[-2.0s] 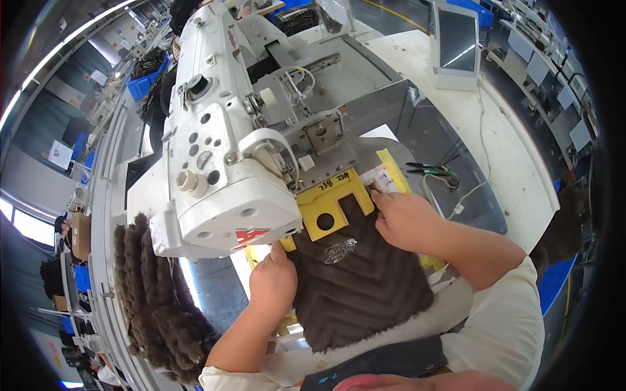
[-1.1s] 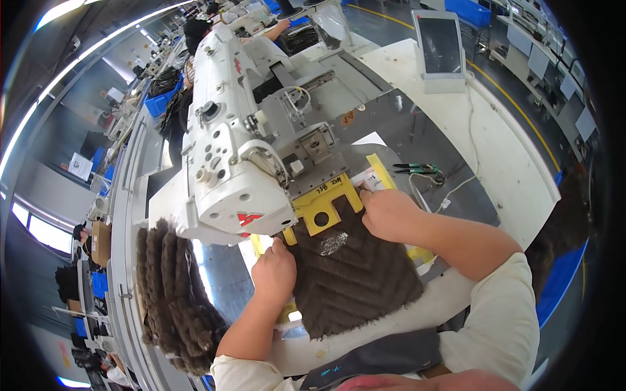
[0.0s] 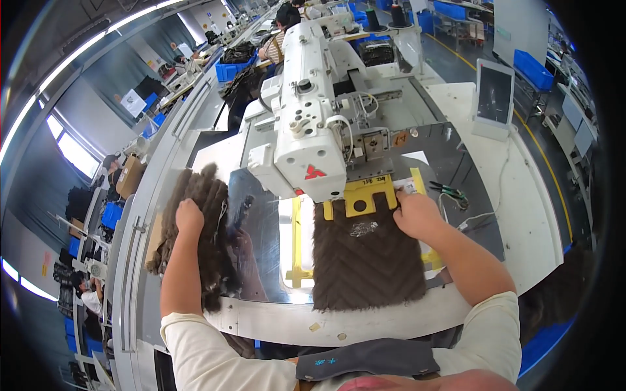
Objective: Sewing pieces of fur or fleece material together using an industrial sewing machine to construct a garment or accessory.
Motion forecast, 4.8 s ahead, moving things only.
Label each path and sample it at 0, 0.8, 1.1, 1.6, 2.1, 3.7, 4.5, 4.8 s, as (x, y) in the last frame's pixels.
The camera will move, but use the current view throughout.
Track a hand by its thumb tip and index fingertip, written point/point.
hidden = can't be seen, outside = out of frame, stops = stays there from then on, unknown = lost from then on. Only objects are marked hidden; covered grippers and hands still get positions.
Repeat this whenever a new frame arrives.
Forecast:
brown fur strip: (186, 230) (236, 227) (339, 229) (350, 225) (350, 251) (359, 241) (359, 246) (355, 248)
left hand: (194, 207)/(191, 207) (223, 209)/(205, 202) (310, 213)/(309, 210) (332, 222)/(332, 209) (343, 270)/(343, 239) (346, 239)/(344, 242) (346, 247)/(347, 243) (346, 253)/(350, 242)
right hand: (399, 211)/(402, 201) (348, 261)/(343, 217) (370, 248)/(360, 227) (358, 243)/(358, 225) (351, 267)/(350, 256) (366, 248)/(372, 246) stops

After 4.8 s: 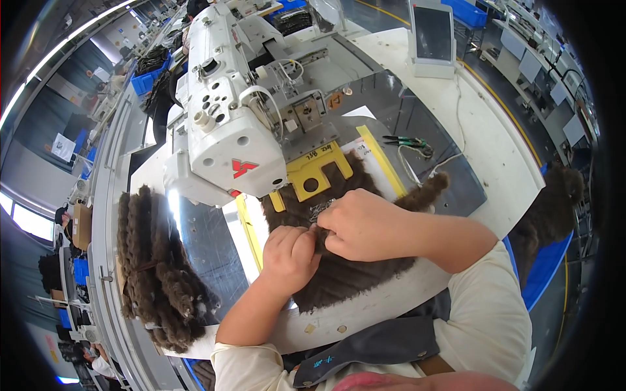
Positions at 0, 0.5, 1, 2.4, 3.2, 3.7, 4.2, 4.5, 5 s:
brown fur strip: (322, 238) (324, 236) (301, 229) (311, 240) (314, 231) (326, 230) (353, 251) (355, 251) (342, 241)
left hand: (313, 245)/(314, 233) (309, 244)/(310, 233) (301, 231)/(289, 220) (305, 254)/(286, 240) (314, 241)/(298, 217) (328, 240)/(325, 229) (327, 224)/(327, 220) (327, 223)/(315, 229) (283, 237)/(291, 207)
right hand: (334, 238)/(340, 232) (328, 234)/(332, 230) (315, 259)/(316, 227) (324, 248)/(329, 233) (314, 250)/(320, 238) (321, 252)/(313, 224) (318, 210)/(323, 211) (320, 208)/(331, 210) (296, 197)/(302, 188)

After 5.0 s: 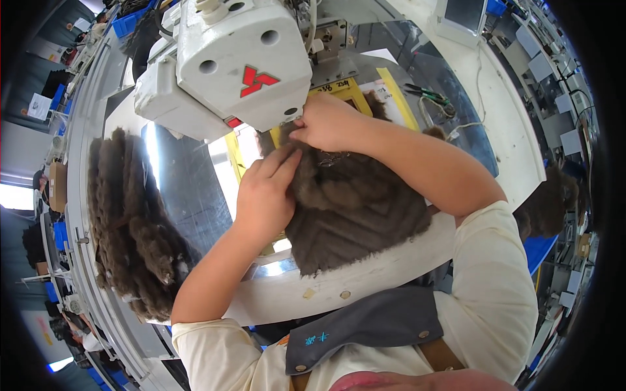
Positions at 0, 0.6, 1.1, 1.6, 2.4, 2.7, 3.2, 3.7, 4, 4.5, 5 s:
brown fur strip: (350, 193) (344, 183) (345, 183) (352, 183) (349, 185) (347, 189) (349, 191) (352, 186) (355, 186) (354, 181) (353, 172)
left hand: (280, 184)/(294, 147) (285, 162)/(291, 148) (286, 166)/(290, 153) (285, 165)/(289, 153) (283, 163)/(287, 149) (285, 163)/(289, 150) (281, 171)/(287, 150) (292, 196)/(308, 155) (306, 201)/(306, 156) (315, 202)/(306, 152) (319, 194)/(303, 143)
right hand: (297, 137)/(305, 126) (296, 126)/(305, 117) (300, 126)/(306, 127) (304, 120)/(314, 126) (324, 156)/(302, 142) (321, 158)/(304, 142) (318, 153)/(306, 143) (318, 141)/(303, 137) (319, 141)/(307, 139) (316, 133)/(301, 133) (317, 125)/(302, 125)

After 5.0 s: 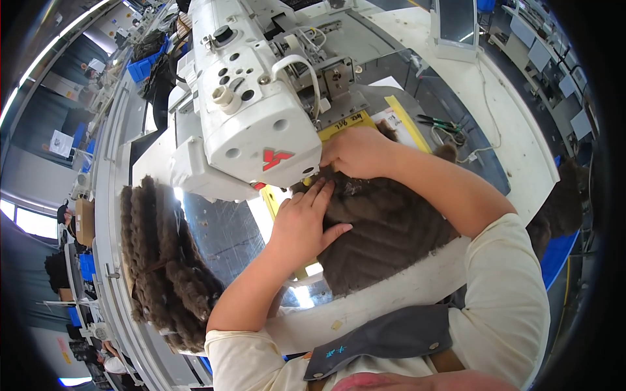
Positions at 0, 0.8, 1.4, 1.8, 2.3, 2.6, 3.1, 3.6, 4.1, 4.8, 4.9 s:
brown fur strip: (377, 204) (369, 198) (365, 206) (367, 211) (371, 219) (363, 219) (342, 210) (341, 219) (360, 228) (285, 285) (272, 299)
left hand: (348, 227)/(329, 182) (335, 221)/(312, 178) (335, 223)/(314, 178) (334, 231)/(316, 184) (337, 240)/(322, 198) (336, 237)/(320, 197) (340, 235)/(324, 197) (325, 233)/(313, 200) (332, 245)/(315, 220) (334, 331)/(309, 330) (309, 358)/(285, 346)
right hand: (340, 164)/(327, 165) (348, 167)/(331, 169) (348, 183)/(332, 182) (351, 187)/(338, 188) (361, 195)/(354, 196) (346, 208)/(349, 197) (347, 224)/(352, 197) (353, 235)/(340, 208) (428, 235)/(424, 218) (435, 299)/(427, 276) (433, 295)/(425, 273)

